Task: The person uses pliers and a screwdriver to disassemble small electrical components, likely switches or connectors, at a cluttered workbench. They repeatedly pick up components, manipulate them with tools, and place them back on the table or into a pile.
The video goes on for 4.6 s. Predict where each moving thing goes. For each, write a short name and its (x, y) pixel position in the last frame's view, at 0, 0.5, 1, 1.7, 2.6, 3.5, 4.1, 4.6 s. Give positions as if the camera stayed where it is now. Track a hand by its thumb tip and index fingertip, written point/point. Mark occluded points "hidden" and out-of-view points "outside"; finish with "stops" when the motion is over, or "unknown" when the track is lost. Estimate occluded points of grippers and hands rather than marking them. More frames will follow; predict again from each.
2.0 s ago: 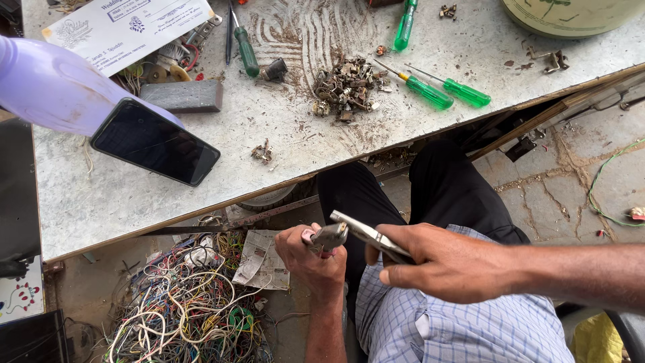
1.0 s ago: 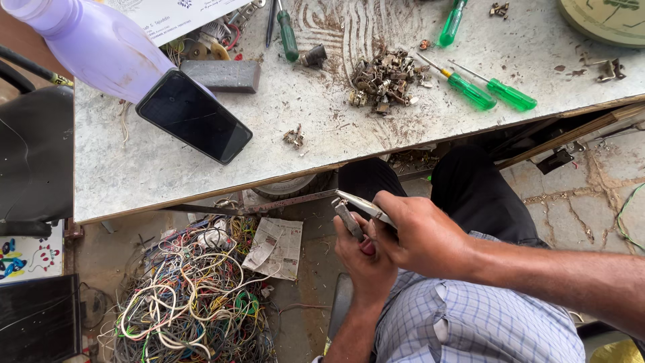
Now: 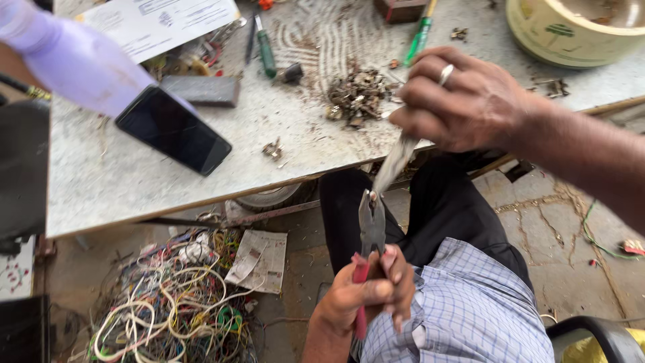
red-handled pliers: (371, 254) (352, 233) (353, 230) (351, 228) (349, 226) (319, 218) (325, 231) (333, 230)
silver long-nose pliers: (401, 151) (387, 176) (383, 174) (382, 175) (382, 171) (369, 148) (360, 128) (360, 127)
small metal switch contact: (373, 196) (351, 190) (352, 187) (351, 185) (349, 184) (308, 180) (308, 184) (317, 183)
left hand: (382, 293)/(389, 278) (381, 238)/(364, 243) (380, 237)/(364, 243) (379, 238)/(364, 243) (376, 234)/(363, 240) (347, 228)/(337, 231) (350, 249)/(344, 239) (356, 260)/(352, 243)
right hand: (395, 110)/(397, 109) (360, 192)/(362, 187) (355, 193)/(359, 185) (354, 195)/(356, 186) (356, 192)/(355, 183) (344, 166)/(344, 161) (345, 148)/(358, 126) (330, 193)/(323, 182)

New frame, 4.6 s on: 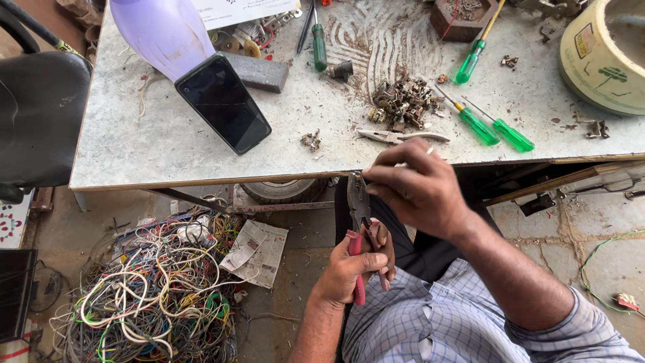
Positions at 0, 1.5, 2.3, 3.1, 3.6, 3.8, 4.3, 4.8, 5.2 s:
red-handled pliers: (363, 226) (383, 222) (387, 220) (380, 217) (382, 218) (384, 219) (390, 220) (400, 226) (398, 226)
small metal screw terminal: hidden hidden hidden hidden (441, 94) (436, 91) (429, 151) (404, 175) (400, 180)
left hand: (381, 259)/(378, 242) (397, 248)/(406, 226) (400, 248)/(405, 227) (392, 238)/(395, 218) (391, 242)/(392, 218) (392, 241)/(393, 218) (399, 245)/(402, 220) (405, 258)/(415, 224) (407, 253)/(413, 226)
right hand: (371, 188)/(371, 175) (498, 139)/(496, 135) (521, 50)/(526, 39) (487, 78)/(488, 71) (441, 100)/(439, 92) (439, 95)/(441, 90) (437, 155)/(435, 148) (409, 181)/(412, 173) (402, 186)/(404, 179)

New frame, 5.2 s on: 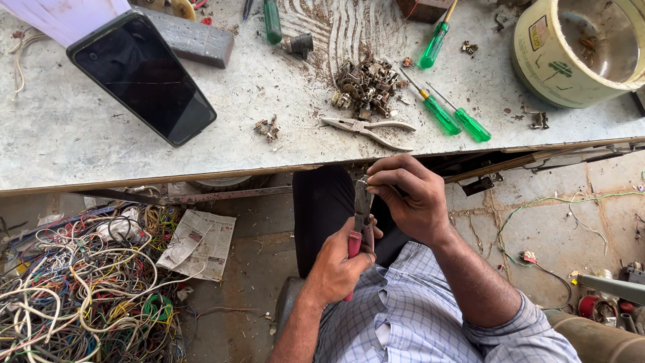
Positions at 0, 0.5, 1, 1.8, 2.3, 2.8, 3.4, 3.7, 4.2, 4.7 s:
red-handled pliers: (360, 226) (360, 225) (360, 227) (359, 220) (358, 226) (354, 228) (354, 221) (352, 219) (350, 219) (346, 220)
small metal screw terminal: (365, 178) (366, 177) (367, 179) (368, 177) (365, 185) (364, 196) (369, 194) (368, 196) (359, 183) (354, 181)
left hand: (370, 255)/(374, 225) (369, 256)/(378, 235) (370, 257)/(379, 237) (371, 250)/(371, 231) (370, 255)/(381, 238) (377, 249)/(375, 242) (366, 235)/(362, 231) (361, 229)/(352, 216) (366, 231)/(361, 216) (365, 235)/(363, 226)
right hand: (369, 186)/(372, 180) (366, 184)/(372, 179) (370, 185)/(375, 184) (367, 189)/(374, 187) (374, 189)/(373, 185) (363, 203)/(372, 191) (361, 207)/(371, 196) (363, 204)/(373, 196) (358, 193)/(363, 191) (357, 190)/(360, 189)

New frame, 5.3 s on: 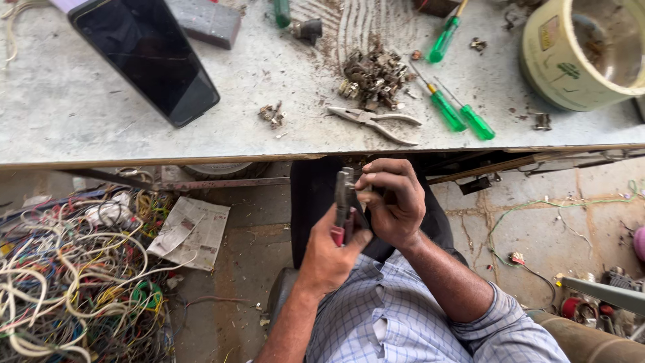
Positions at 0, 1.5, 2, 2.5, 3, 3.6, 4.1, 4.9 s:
red-handled pliers: (344, 213) (329, 212) (331, 207) (336, 205) (325, 203) stops
green screwdriver with thin shaft: (472, 117) (392, 213) (395, 206) (389, 207) (377, 216) (393, 205) (391, 212) (387, 198)
small metal screw terminal: (357, 182) (340, 189) (348, 187) (350, 183) (339, 181) (345, 184) (348, 182) (340, 183)
left hand: (373, 230)/(362, 226) (358, 223)/(339, 219) (352, 215)/(332, 209) (357, 225)/(336, 214) (337, 210)/(317, 199) (353, 218)/(330, 210) (347, 214)/(326, 206) (351, 218)/(333, 211)
right hand: (360, 191)/(372, 180) (394, 220)/(387, 204) (403, 216)/(394, 201) (395, 209)/(389, 199) (381, 221)/(373, 207) (400, 201)/(381, 199) (396, 212)/(386, 199) (404, 202)/(384, 193)

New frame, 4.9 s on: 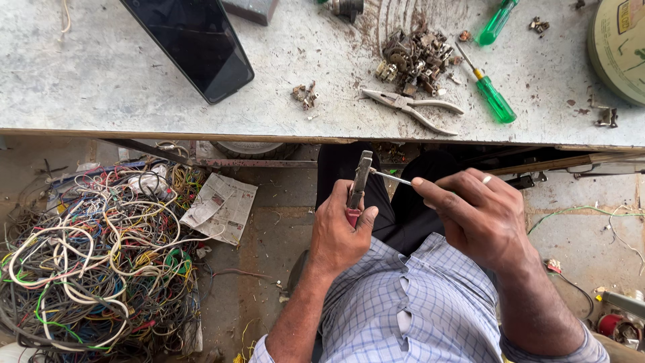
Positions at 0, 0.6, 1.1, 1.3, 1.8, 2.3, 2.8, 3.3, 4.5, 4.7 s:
red-handled pliers: (357, 192) (357, 190) (358, 191) (356, 191) (359, 194) (364, 204) (368, 205) (365, 195) (352, 187) (353, 187)
green screwdriver with thin shaft: (423, 188) (421, 202) (423, 193) (421, 197) (429, 196) (434, 211) (440, 214) (436, 201) (421, 189) (422, 188)
left hand: (380, 206)/(361, 198) (376, 203)/(355, 192) (382, 204)/(361, 194) (378, 202)/(359, 191) (381, 214)/(365, 204) (391, 227)/(379, 222) (396, 231)/(387, 217) (384, 215)/(365, 206) (366, 212)/(348, 191) (363, 213)/(347, 192)
right hand: (439, 195)/(419, 183) (423, 204)/(414, 188) (431, 196)/(419, 184) (426, 204)/(418, 188) (433, 200)/(419, 184) (435, 219)/(435, 204) (431, 214)/(437, 198) (436, 212)/(431, 195) (416, 195)/(404, 179) (414, 197)/(402, 175)

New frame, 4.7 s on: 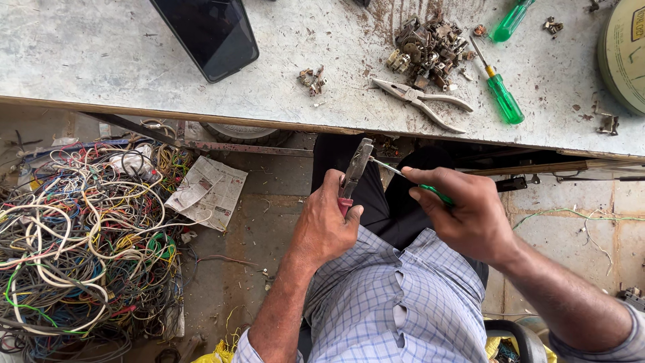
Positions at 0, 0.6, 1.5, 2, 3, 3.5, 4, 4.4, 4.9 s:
red-handled pliers: (352, 182) (347, 182) (343, 178) (347, 179) (340, 180) (348, 193) (346, 196) (351, 198) (356, 199)
green screwdriver with thin shaft: (425, 187) (421, 184) (414, 182) (408, 177) (420, 184) (448, 168) (448, 176) (443, 157) (526, 100)
small metal screw terminal: (370, 158) (366, 158) (357, 153) (361, 154) (351, 151) (359, 158) stops
left hand: (361, 209)/(345, 186) (358, 202)/(342, 181) (366, 198)/(343, 182) (370, 205)/(349, 188) (366, 206)/(354, 198) (374, 221)/(364, 210) (372, 226)/(368, 211) (369, 228)/(371, 211) (366, 233)/(374, 215)
right hand: (416, 195)/(406, 172) (414, 190)/(401, 176) (415, 186)/(392, 167) (402, 184)/(395, 166) (421, 184)/(404, 170) (448, 168)/(438, 145) (442, 178)/(439, 149) (431, 155)/(438, 144) (523, 97)/(531, 85)

